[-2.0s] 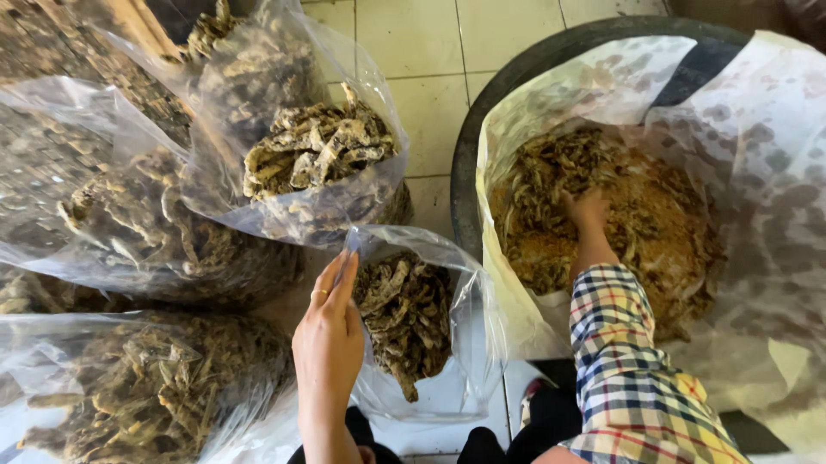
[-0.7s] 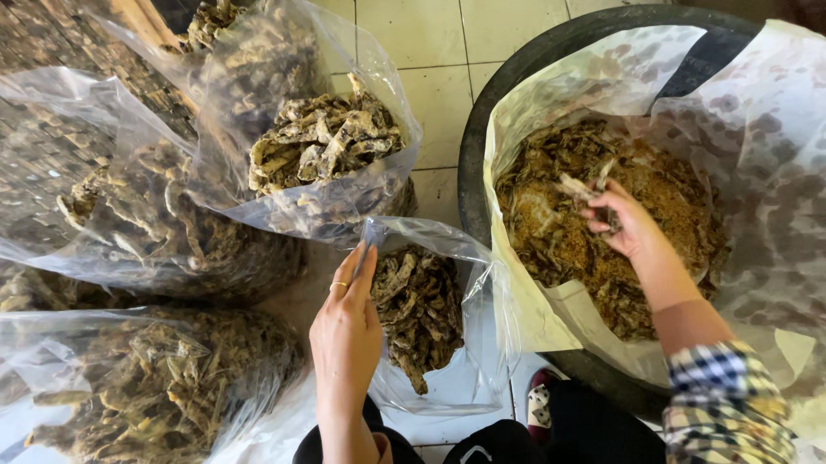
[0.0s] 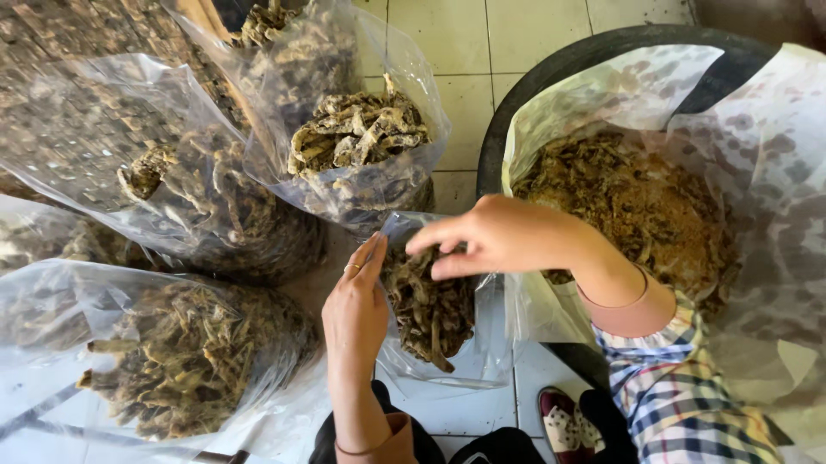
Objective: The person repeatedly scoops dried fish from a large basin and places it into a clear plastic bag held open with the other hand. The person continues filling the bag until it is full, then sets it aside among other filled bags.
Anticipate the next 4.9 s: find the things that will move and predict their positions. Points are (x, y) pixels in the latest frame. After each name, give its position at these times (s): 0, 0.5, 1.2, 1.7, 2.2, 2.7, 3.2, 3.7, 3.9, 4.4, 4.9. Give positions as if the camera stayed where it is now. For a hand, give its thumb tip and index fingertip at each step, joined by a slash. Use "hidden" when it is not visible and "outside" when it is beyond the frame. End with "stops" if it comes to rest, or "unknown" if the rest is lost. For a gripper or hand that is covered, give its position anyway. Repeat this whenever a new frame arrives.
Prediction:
handful of dried fish: hidden hidden hidden hidden hidden (529, 204) (571, 134) (414, 289) hidden hidden hidden
left hand: (369, 280)/(381, 238) (358, 280)/(369, 239) (394, 280)/(389, 240) (397, 285)/(392, 248) (400, 284)/(398, 249) (403, 283)/(399, 248) (381, 287)/(390, 236) (363, 285)/(372, 238) (370, 277)/(375, 234) (385, 275)/(384, 239) (389, 271)/(392, 239)
right hand: (437, 272)/(417, 248) (562, 193)/(582, 179) (510, 204)/(520, 169) (513, 223)/(503, 194) (495, 245)/(491, 216) (525, 212)/(527, 190) (579, 154)/(573, 110) (440, 359)/(410, 322) (452, 313)/(442, 295) (538, 309)/(517, 287) (566, 239)/(567, 205)

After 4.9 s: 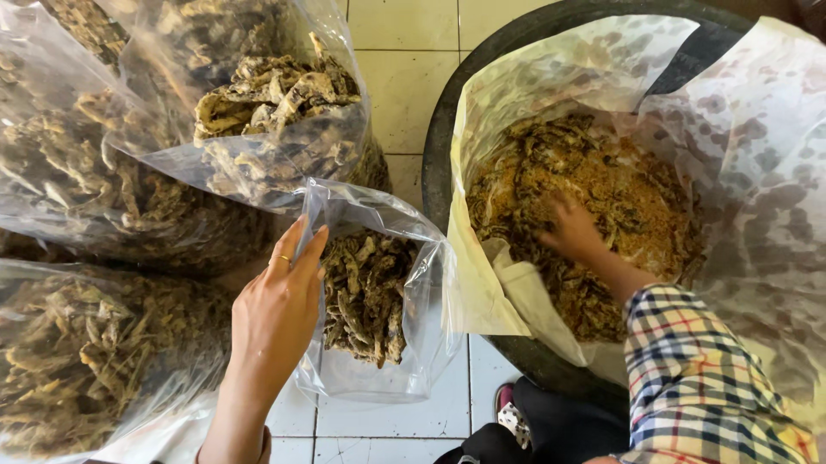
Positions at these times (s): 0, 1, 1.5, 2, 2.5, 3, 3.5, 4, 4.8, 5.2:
clear plastic bag partly filled with dried fish: (374, 291) (371, 293) (374, 294) (373, 298) (366, 299) (356, 300) (360, 288) (363, 293) (354, 276) (360, 282)
handful of dried fish: hidden hidden hidden (554, 200) (544, 159) (313, 276) hidden hidden hidden hidden
left hand: (316, 272)/(320, 236) (318, 280)/(322, 242) (316, 281)/(321, 240) (318, 285)/(321, 244) (289, 286)/(301, 231) (270, 275)/(277, 209) (262, 278)/(274, 213) (312, 280)/(297, 221) (417, 350)/(460, 301) (429, 372)/(463, 346)
right hand: (537, 236)/(539, 201) (531, 254)/(538, 216) (527, 264)/(532, 231) (549, 216)/(561, 189) (535, 174)/(536, 137) (351, 318)/(321, 287) (432, 290)/(417, 244) (459, 306)/(412, 275) (536, 252)/(552, 217) (569, 290)/(580, 245)

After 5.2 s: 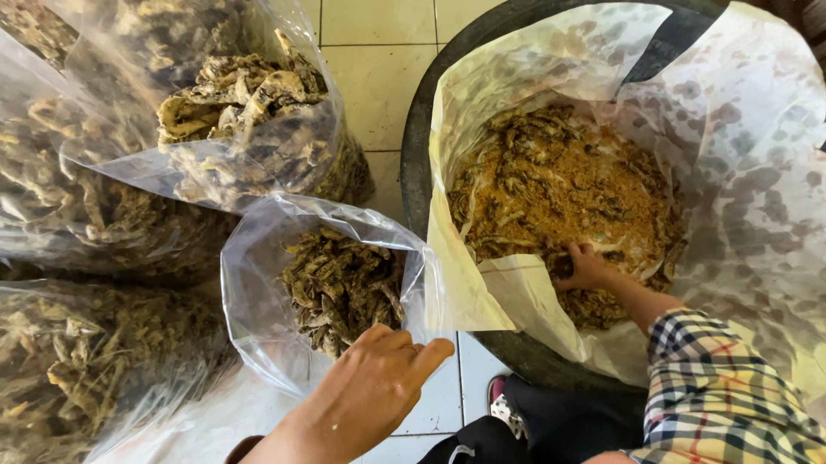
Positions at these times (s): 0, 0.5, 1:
handful of dried fish: hidden (532, 216) (422, 213)
left hand: (406, 377)/(440, 348) (340, 308)/(326, 243) (262, 302)/(259, 231)
right hand: (552, 282)/(562, 237) (525, 225)/(533, 197) (422, 243)/(404, 169)

